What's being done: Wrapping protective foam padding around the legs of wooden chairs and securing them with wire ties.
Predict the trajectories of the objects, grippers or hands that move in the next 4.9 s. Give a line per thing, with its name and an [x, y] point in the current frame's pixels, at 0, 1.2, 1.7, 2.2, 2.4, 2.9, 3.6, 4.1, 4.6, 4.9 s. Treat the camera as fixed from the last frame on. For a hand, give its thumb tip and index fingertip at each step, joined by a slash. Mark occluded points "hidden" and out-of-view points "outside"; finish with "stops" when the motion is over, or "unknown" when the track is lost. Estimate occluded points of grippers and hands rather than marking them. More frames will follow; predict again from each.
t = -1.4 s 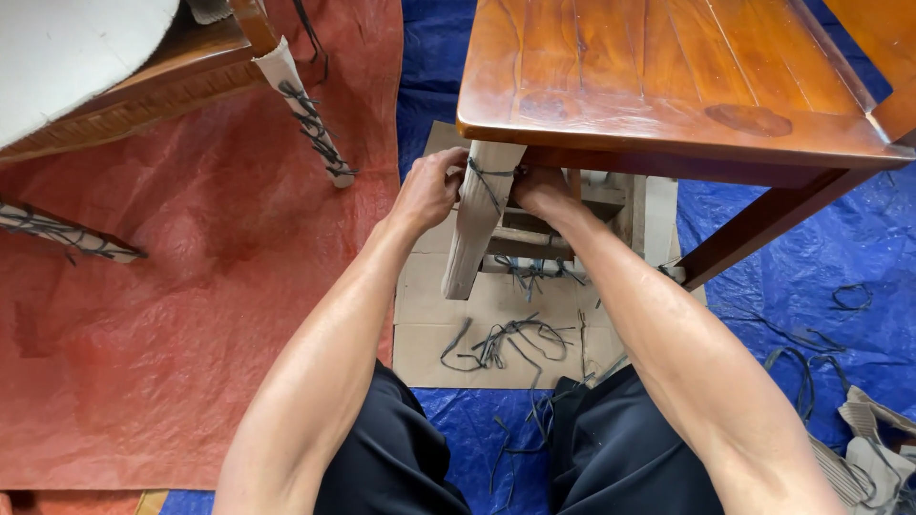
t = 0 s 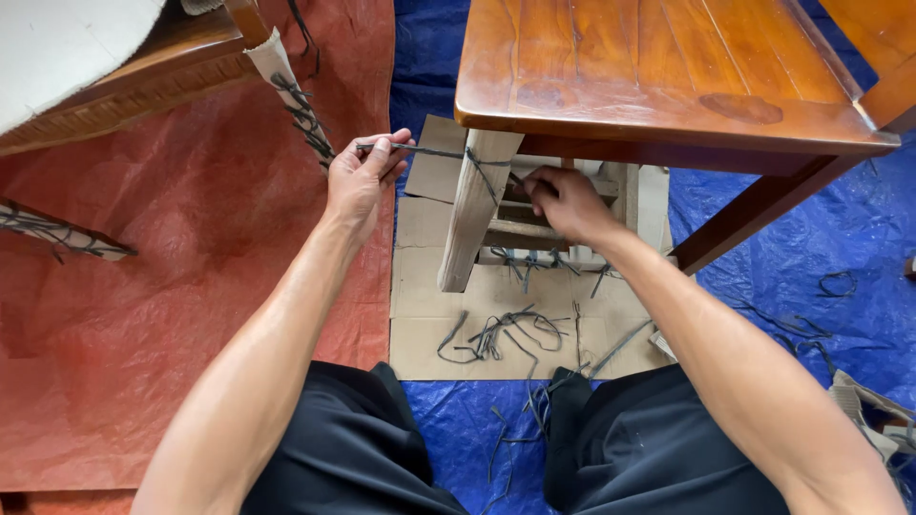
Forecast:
dark grey tie strip: [429, 150] [450, 228] [442, 213] [458, 201] [448, 189] [446, 192] [448, 200] [459, 210] [477, 198] [464, 177]
left hand: [383, 138]/[394, 136] [462, 220]/[471, 205] [446, 207]/[440, 198] [463, 214]/[456, 209] [455, 197]/[448, 196] [425, 188]/[440, 148] [437, 211]/[434, 206] [455, 191]/[457, 183] [470, 176]/[470, 197] [452, 169]/[453, 172]
right hand: [531, 187]/[524, 192] [490, 211]/[491, 212] [471, 205]/[471, 195] [468, 206]/[458, 183] [458, 207]/[451, 183] [456, 192]/[462, 186] [457, 189]/[466, 187] [469, 205]/[464, 192] [474, 204]/[475, 193] [470, 204]/[483, 200]

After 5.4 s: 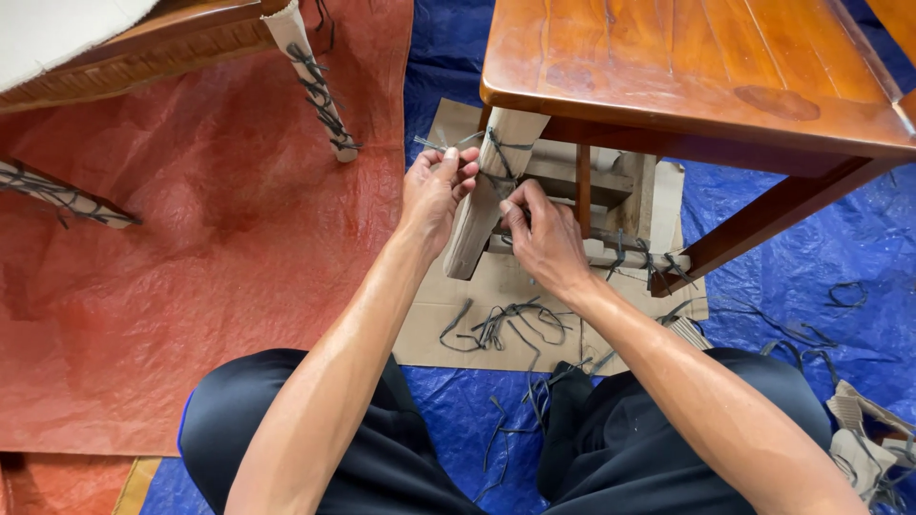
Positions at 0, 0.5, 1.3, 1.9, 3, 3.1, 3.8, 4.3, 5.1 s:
left hand: [452, 146]/[453, 153] [449, 147]/[449, 156] [469, 167]/[466, 160] [476, 167]/[475, 177] [479, 176]/[482, 180] [478, 175]/[481, 182] [472, 172]/[476, 175] stops
right hand: [505, 199]/[513, 205] [507, 199]/[514, 203] [493, 180]/[496, 190] [477, 192]/[468, 209] [494, 175]/[487, 187] [491, 177]/[486, 184] [481, 179]/[484, 187] [483, 179]/[493, 185] [486, 173]/[482, 178]

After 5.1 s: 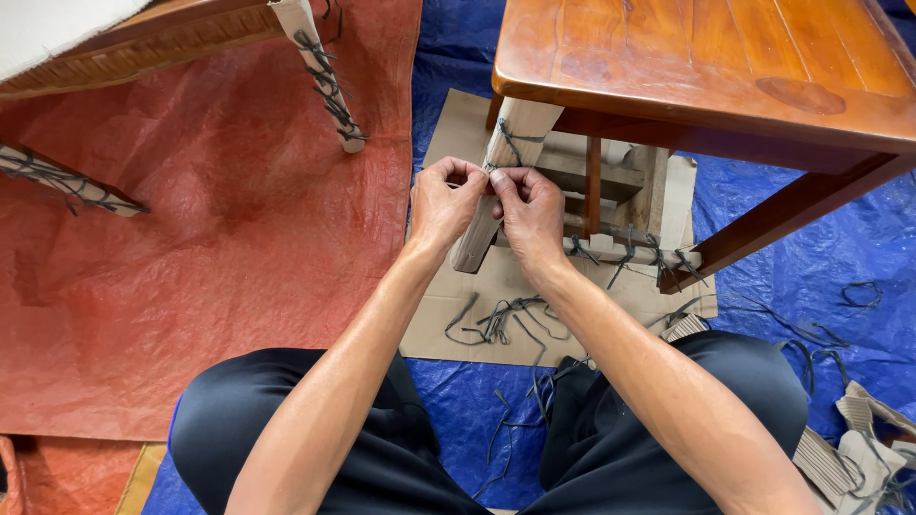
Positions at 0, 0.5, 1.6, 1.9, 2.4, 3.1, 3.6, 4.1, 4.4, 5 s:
left hand: [481, 171]/[478, 177] [478, 171]/[473, 178] [483, 173]/[473, 173] [482, 172]/[470, 170] [482, 171]/[482, 169] [488, 168]/[480, 170] [475, 147]/[473, 153] [458, 157]/[456, 164] [435, 214]/[430, 213] [438, 227]/[436, 226]
right hand: [494, 174]/[490, 178] [492, 177]/[488, 178] [490, 175]/[492, 180] [495, 177]/[499, 180] [496, 176]/[509, 172] [498, 176]/[509, 171] [507, 179]/[517, 178] [562, 193]/[559, 199] [517, 309]/[516, 307] [491, 309]/[492, 304]

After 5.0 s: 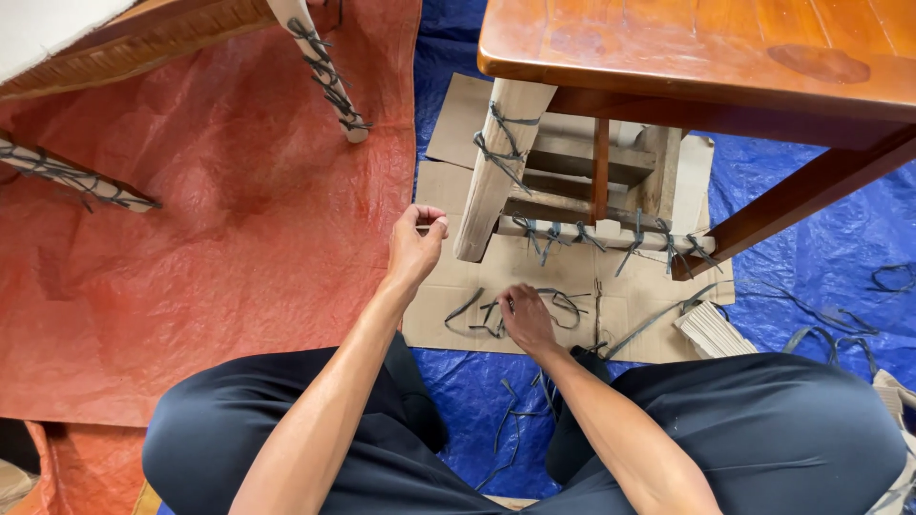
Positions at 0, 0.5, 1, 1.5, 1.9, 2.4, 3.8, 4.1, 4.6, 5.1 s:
dark grey tie strip: [449, 318] [546, 148] [475, 195] [536, 144] [532, 150] [471, 161] [476, 177] [476, 178] [482, 192] [480, 179]
left hand: [443, 220]/[441, 219] [474, 128]/[471, 120] [493, 112]/[498, 101] [480, 96]/[511, 113] [484, 100]/[501, 111] [464, 147]/[452, 154] [492, 216]/[479, 216] [503, 208]/[494, 206] [477, 184]/[479, 185] [491, 174]/[479, 185]
right hand: [501, 302]/[502, 297] [561, 136]/[553, 115] [539, 121]/[543, 102] [534, 105]/[535, 98] [538, 108]/[542, 104] [533, 191]/[529, 188] [494, 185]/[498, 174] [489, 202]/[489, 174] [487, 203]/[486, 192] [488, 198]/[494, 194]

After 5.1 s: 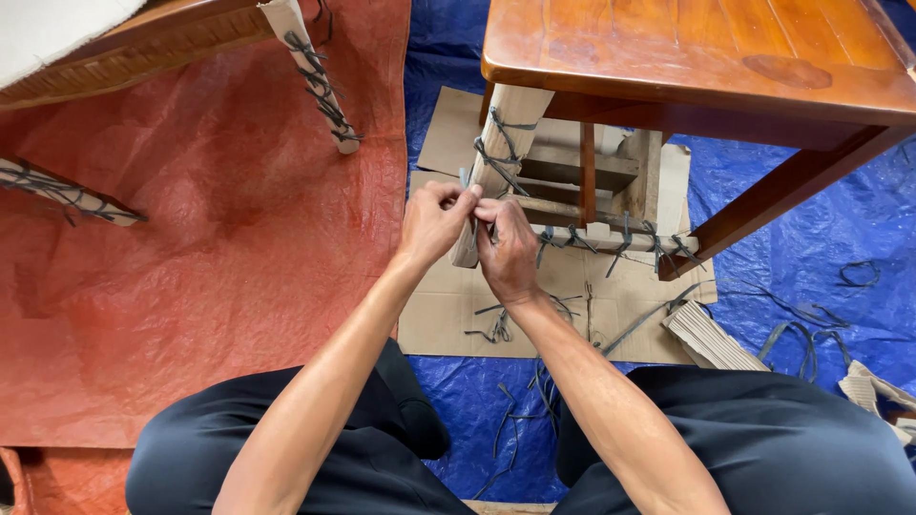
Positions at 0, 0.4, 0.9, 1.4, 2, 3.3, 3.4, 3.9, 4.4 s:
left hand: [479, 189]/[467, 200] [435, 160]/[453, 178] [416, 155]/[436, 160] [432, 159]/[448, 156] [427, 148]/[444, 149] [473, 186]/[476, 203] [474, 188]/[472, 208] [470, 195]/[462, 194] [466, 192]/[455, 187]
right hand: [476, 213]/[483, 210] [494, 216]/[500, 223] [501, 207]/[511, 205] [487, 209]/[486, 224] [484, 200]/[483, 208] [477, 210]/[466, 216] [484, 207]/[479, 219] [479, 199]/[473, 199] [479, 209]/[470, 195]

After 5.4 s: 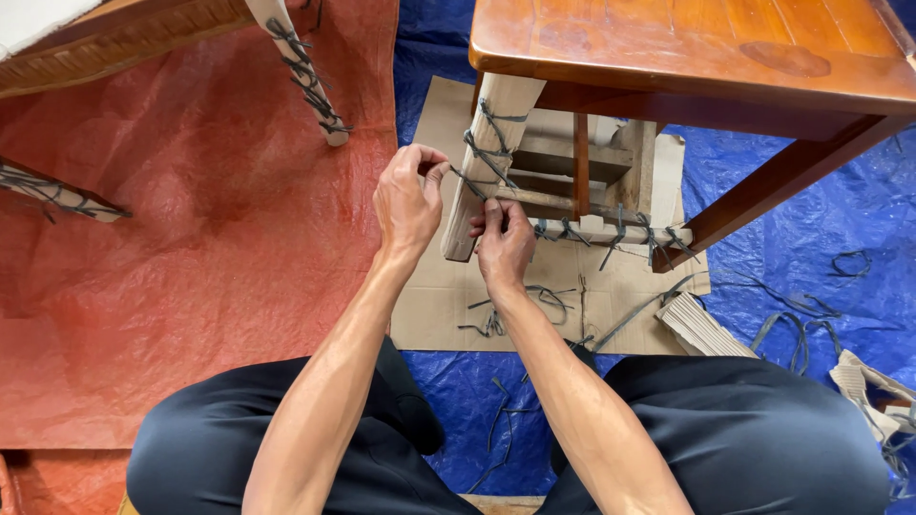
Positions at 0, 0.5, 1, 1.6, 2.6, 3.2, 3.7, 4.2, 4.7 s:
dark grey tie strip: hidden [497, 312] [491, 325] [490, 267] [535, 176] [526, 198] [489, 229] [470, 221] [468, 204]
left hand: [446, 162]/[439, 162] [440, 171]/[431, 156] [426, 194]/[425, 182] [429, 194]/[427, 180] [458, 154]/[481, 123] [466, 194]/[456, 205] [448, 222]/[437, 231] [465, 241]/[453, 243] [471, 206]/[460, 209]
right hand: [491, 198]/[482, 214] [530, 274]/[528, 286] [478, 333]/[489, 312] [498, 269]/[500, 275] [544, 173]/[544, 173] [534, 212]/[523, 205] [491, 246]/[498, 239] [472, 215]/[476, 204] [469, 221]/[466, 210]

